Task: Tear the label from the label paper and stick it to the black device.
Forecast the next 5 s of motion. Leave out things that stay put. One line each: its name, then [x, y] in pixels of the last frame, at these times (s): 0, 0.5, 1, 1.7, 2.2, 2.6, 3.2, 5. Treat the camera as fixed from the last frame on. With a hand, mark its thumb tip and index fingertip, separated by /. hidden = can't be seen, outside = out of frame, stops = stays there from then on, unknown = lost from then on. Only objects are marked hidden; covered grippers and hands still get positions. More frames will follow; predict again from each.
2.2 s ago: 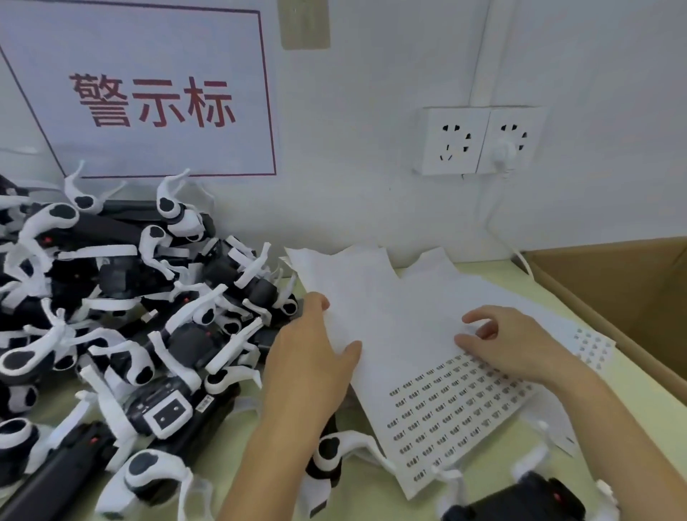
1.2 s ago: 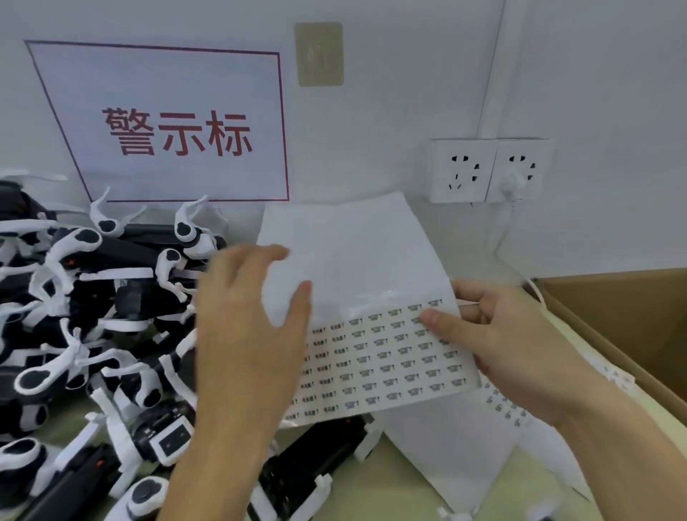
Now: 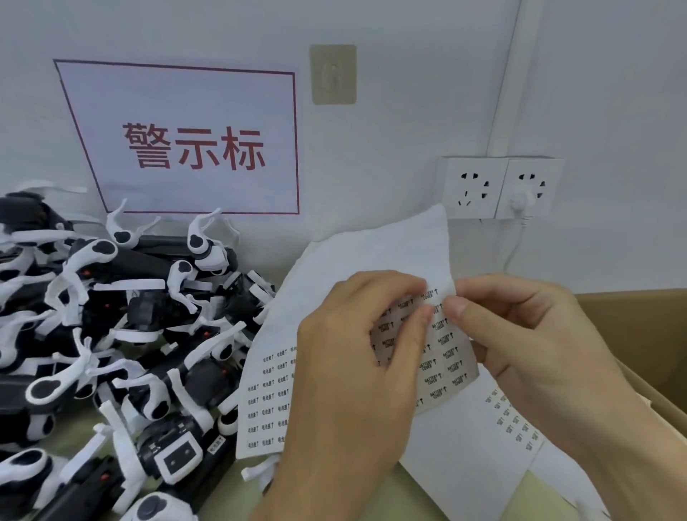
white label sheet: [349, 322] [352, 324] [346, 329] [378, 347] [436, 414] stops
small printed label: [432, 294] [436, 301] [438, 310] [379, 294] [400, 293] [419, 293] [449, 292] [407, 162]
left hand: [431, 301]/[439, 286] [435, 304]/[440, 305] [421, 302]/[412, 322] [376, 286]/[398, 296] [383, 306]/[388, 315] [389, 311]/[389, 312] [423, 327]/[449, 256] unknown
right hand: [459, 298]/[424, 293] [438, 305]/[436, 318] [431, 322]/[420, 328] [463, 328]/[451, 337] [441, 322]/[423, 324] [426, 306]/[392, 303] [463, 307]/[435, 301] [377, 302]/[406, 181]

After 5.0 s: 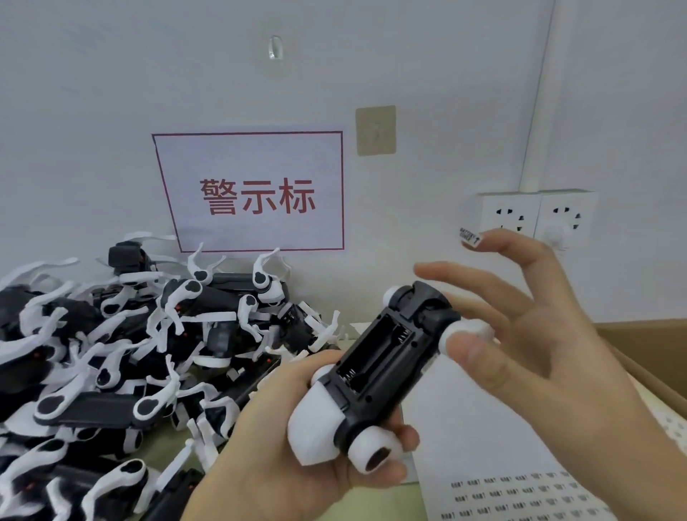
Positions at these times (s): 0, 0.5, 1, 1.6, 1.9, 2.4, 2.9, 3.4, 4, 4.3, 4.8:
small printed label: [469, 236] [519, 238] [505, 253] [678, 280] outside outside outside outside [560, 352] [537, 328] [507, 294]
black device with white legs: [381, 365] [411, 337] [403, 343] [582, 409] outside outside outside hidden hidden hidden hidden
black device with white legs: hidden hidden hidden outside outside outside outside outside [556, 513] [476, 338] [418, 319]
right hand: [453, 343]/[465, 246] [508, 337]/[513, 237] [459, 319]/[495, 247] [673, 428]/[654, 276] outside outside outside outside outside/[540, 370] [547, 298]/[468, 302] [492, 301]/[490, 286]

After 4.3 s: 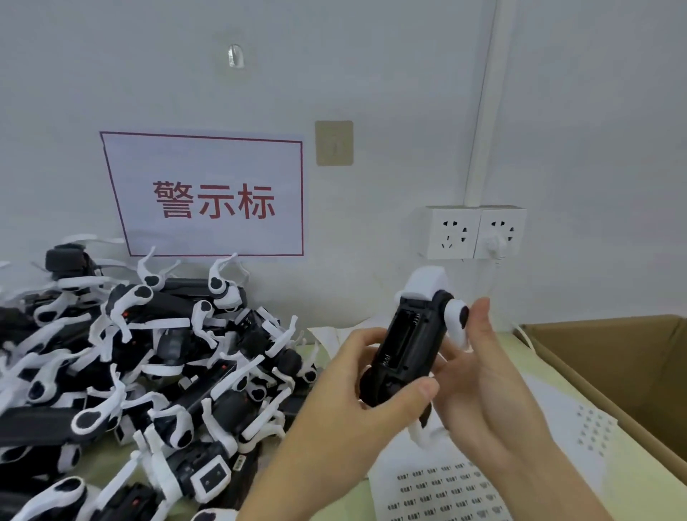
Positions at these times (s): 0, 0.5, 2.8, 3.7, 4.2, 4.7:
small printed label: [467, 329] [445, 299] hidden [353, 298] [446, 277] [382, 236]
black device with white legs: [413, 338] [362, 322] hidden hidden hidden hidden
black device with white legs: [306, 415] [306, 415] [306, 415] [330, 407] [381, 374] [312, 344]
left hand: [435, 389]/[420, 339] [384, 356]/[335, 295] unknown
right hand: [474, 302]/[413, 306] [430, 305]/[432, 292] unknown

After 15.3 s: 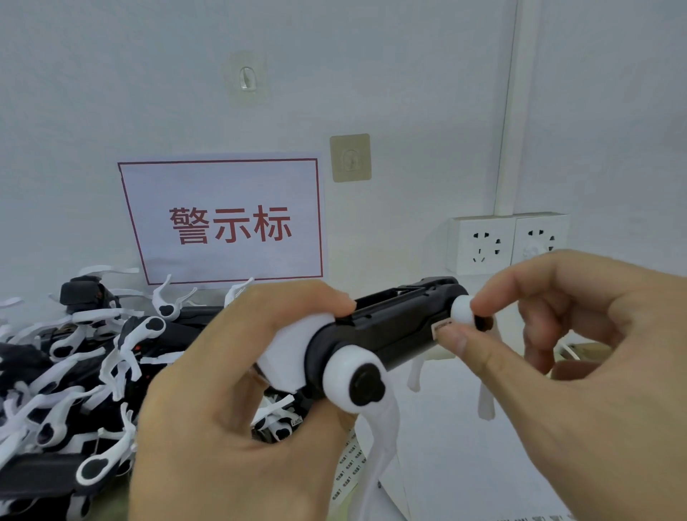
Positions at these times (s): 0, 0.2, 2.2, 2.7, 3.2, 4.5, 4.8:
black device with white legs: hidden hidden hidden hidden [336, 343] [597, 411] outside

